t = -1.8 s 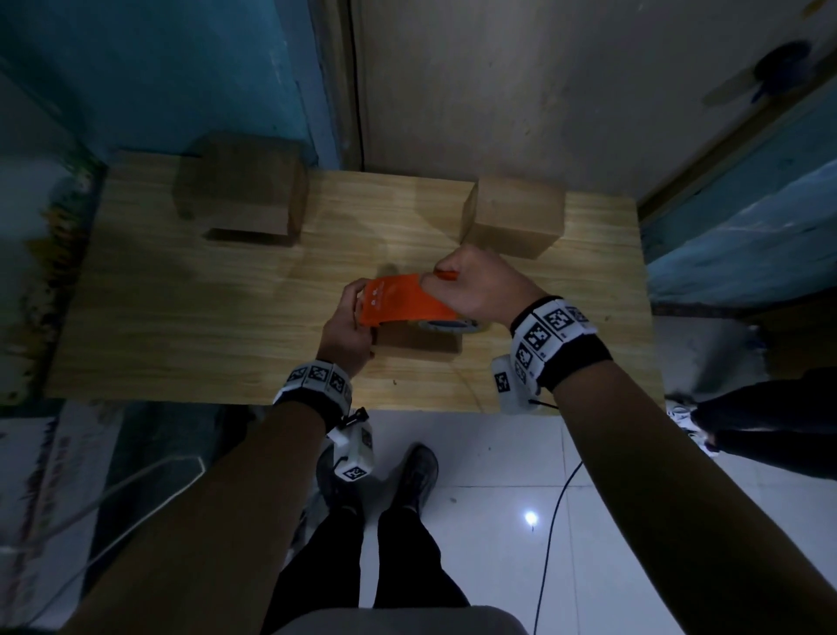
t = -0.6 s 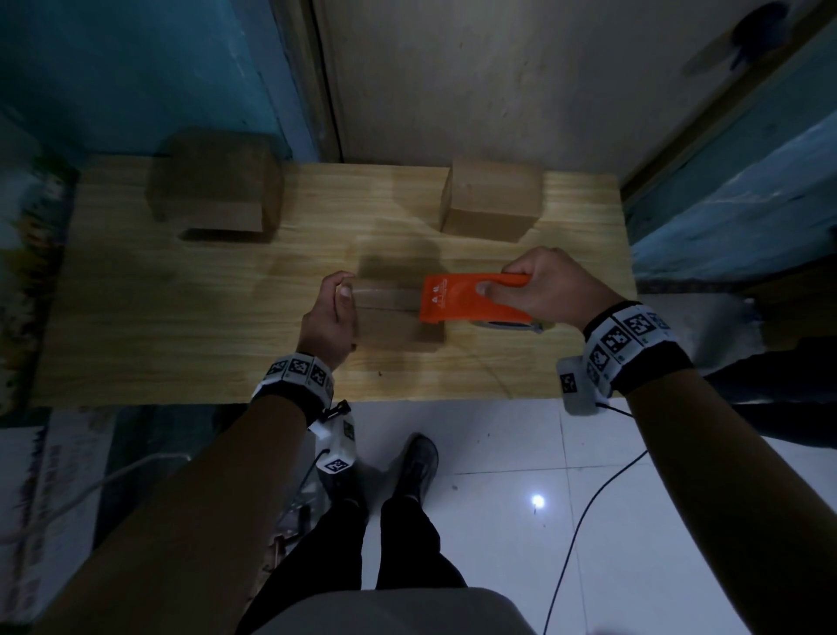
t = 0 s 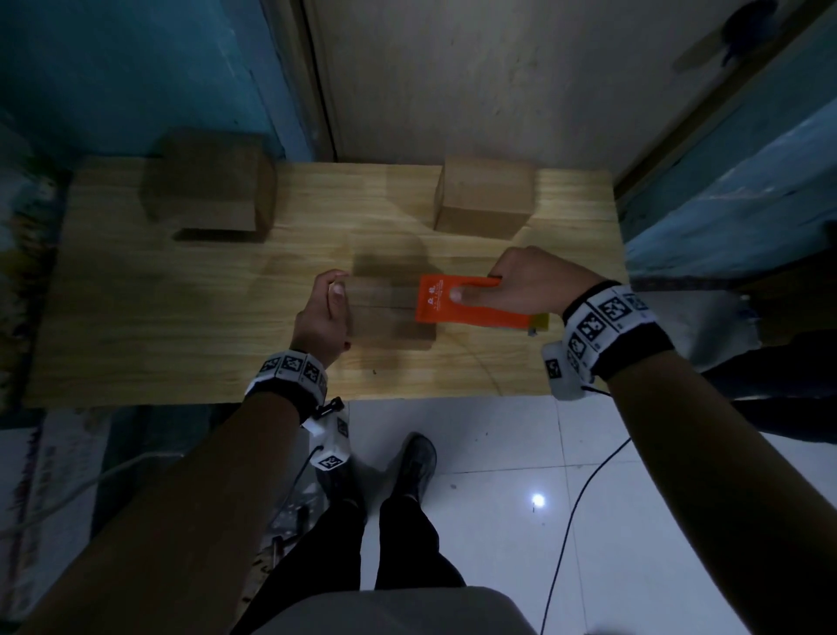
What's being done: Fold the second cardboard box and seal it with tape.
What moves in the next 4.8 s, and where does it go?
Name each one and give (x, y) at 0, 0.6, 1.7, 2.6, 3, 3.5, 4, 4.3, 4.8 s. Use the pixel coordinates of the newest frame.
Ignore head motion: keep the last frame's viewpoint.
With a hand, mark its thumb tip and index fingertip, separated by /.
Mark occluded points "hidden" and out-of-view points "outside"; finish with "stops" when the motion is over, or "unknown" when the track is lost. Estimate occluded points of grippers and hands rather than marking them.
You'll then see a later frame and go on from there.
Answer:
orange tape dispenser with tape roll: (479, 302) (503, 305) (520, 312) (489, 310) (481, 304) (470, 306) (493, 306) (489, 298) (480, 299)
left hand: (341, 283)/(346, 276) (339, 282)/(346, 277) (342, 284)/(349, 276) (360, 276)/(360, 280) (359, 278)/(358, 280) (360, 276)/(360, 279) (358, 277)/(356, 281) stops
right hand: (450, 290)/(501, 312) (482, 294)/(519, 318) (497, 306)/(533, 324) (464, 301)/(509, 301) (457, 290)/(501, 287) (462, 287)/(485, 283) (478, 289)/(520, 308) (476, 284)/(509, 313) (466, 318)/(491, 305)

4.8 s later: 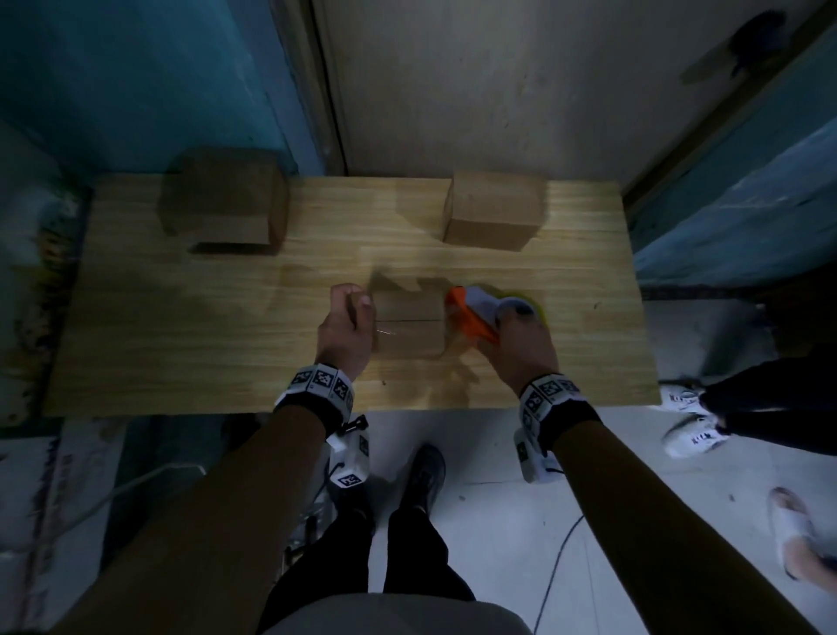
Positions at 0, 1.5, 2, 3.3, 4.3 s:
small brown cardboard box: (408, 323) (391, 323) (375, 310) (398, 323) (393, 323)
orange tape dispenser with tape roll: (489, 312) (497, 323) (497, 323) (498, 320) (470, 271)
left hand: (364, 294)/(364, 297) (338, 280)/(345, 294) (324, 293)/(328, 288) (361, 319)/(354, 315) (360, 318)/(355, 316)
right hand: (475, 330)/(499, 317) (413, 295)/(429, 300) (408, 327)/(418, 286) (446, 311)/(456, 306) (480, 266)/(506, 290)

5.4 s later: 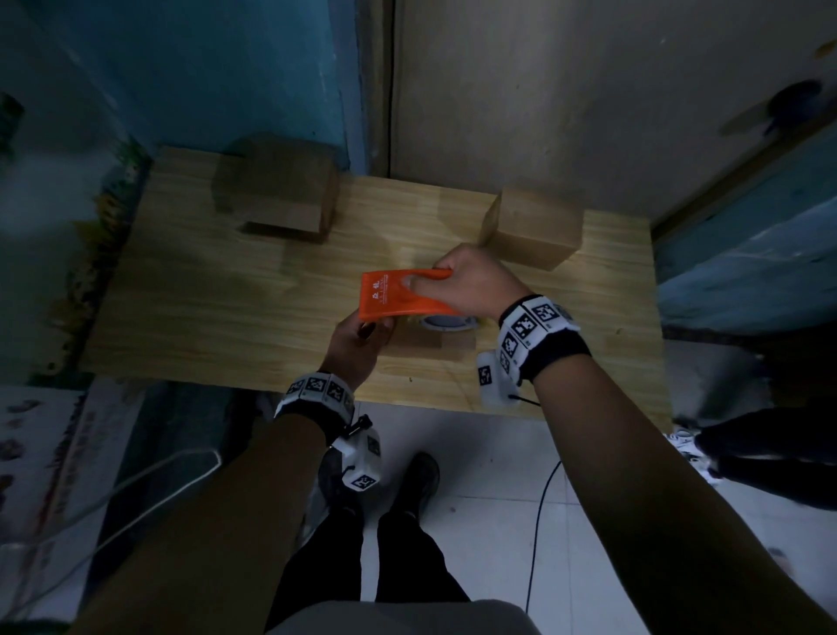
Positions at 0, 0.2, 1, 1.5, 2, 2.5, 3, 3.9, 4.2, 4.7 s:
orange tape dispenser with tape roll: (418, 297) (421, 297) (415, 296) (412, 296) (416, 297) (408, 302) (399, 302) stops
left hand: (390, 318)/(396, 318) (390, 320)/(397, 313) (366, 308)/(378, 312) (361, 302)/(374, 313) (364, 320)/(381, 314) (361, 331)/(375, 328) (361, 340)/(376, 333) (369, 330)/(374, 315) (365, 333)/(378, 326) (375, 335)/(387, 325)
right hand: (404, 278)/(442, 299) (406, 278)/(449, 297) (397, 277)/(439, 297) (393, 278)/(436, 294) (399, 277)/(439, 296) (389, 282)/(433, 300) (384, 279)/(425, 296) stops

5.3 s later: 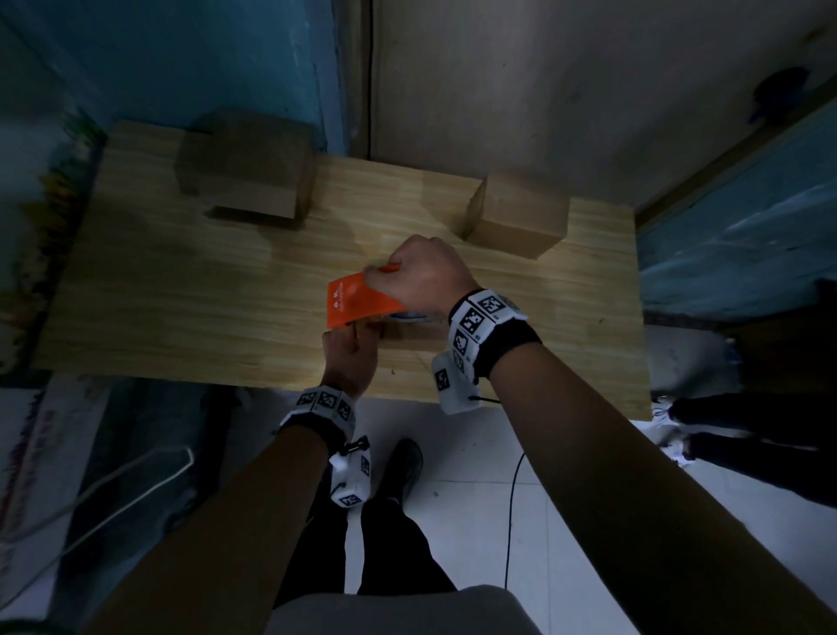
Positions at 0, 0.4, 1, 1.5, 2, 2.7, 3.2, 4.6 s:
orange tape dispenser with tape roll: (377, 299) (400, 303) (413, 294) (432, 302) (429, 304) (431, 303) (411, 290) (430, 296)
left hand: (362, 317)/(372, 333) (366, 327)/(376, 336) (372, 320)/(368, 292) (372, 317)/(367, 284) (365, 288)/(379, 284) (379, 284)/(359, 249) (356, 309)/(344, 257) (358, 290)/(362, 281)
right hand: (363, 267)/(408, 291) (382, 276)/(431, 293) (402, 267)/(447, 285) (425, 274)/(466, 300) (424, 275)/(465, 299) (423, 274)/(468, 298) (398, 265)/(442, 283) (412, 270)/(464, 288)

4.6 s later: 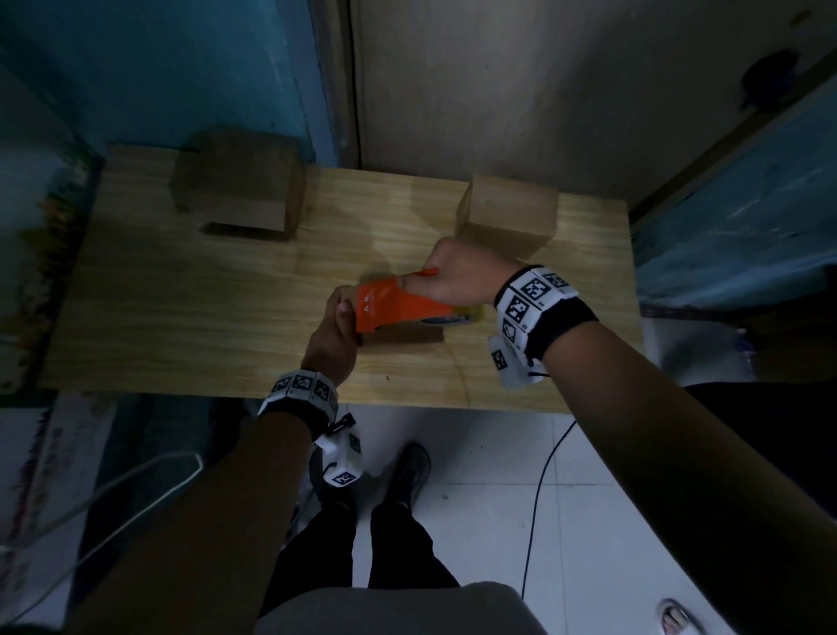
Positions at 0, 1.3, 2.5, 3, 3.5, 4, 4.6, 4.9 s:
small brown cardboard box: (398, 331) (396, 316) (399, 317) (398, 317) (391, 314) (373, 301) (374, 292) (365, 286)
orange tape dispenser with tape roll: (413, 302) (481, 301) (522, 313) (511, 308) (545, 312) (493, 300) (470, 313) (487, 328)
left hand: (345, 299)/(351, 290) (347, 302)/(355, 290) (351, 299)/(357, 290) (348, 302)/(356, 289) (340, 299)/(350, 289) (296, 295)/(314, 289) (351, 283)/(348, 275) (335, 278)/(332, 268)
right hand: (394, 278)/(447, 293) (463, 294)/(509, 308) (507, 306)/(541, 326) (491, 303)/(533, 313) (500, 317)/(523, 309) (480, 294)/(521, 302) (463, 307)/(475, 304) (478, 349)/(492, 320)

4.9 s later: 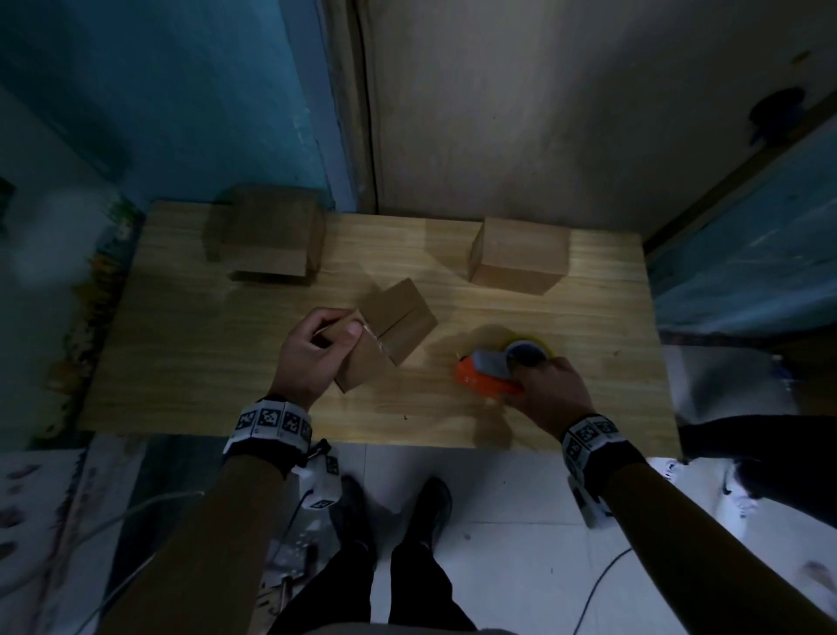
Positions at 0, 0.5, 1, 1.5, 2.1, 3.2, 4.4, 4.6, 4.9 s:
small brown cardboard box: (382, 331) (397, 325) (401, 328) (383, 341) (402, 336) (392, 365) stops
left hand: (353, 325)/(350, 315) (404, 325)/(381, 305) (346, 295)/(339, 276) (353, 319)/(331, 304) (378, 322)/(357, 304) (365, 353)/(332, 322) (347, 335)/(354, 350) (343, 349)/(350, 353) (344, 355)/(352, 360)
right hand: (494, 389)/(508, 358) (411, 331)/(424, 304) (453, 339)/(459, 315) (465, 326)/(468, 294) (438, 327)/(462, 292) (425, 353)/(442, 327) (416, 336)/(427, 334) stops

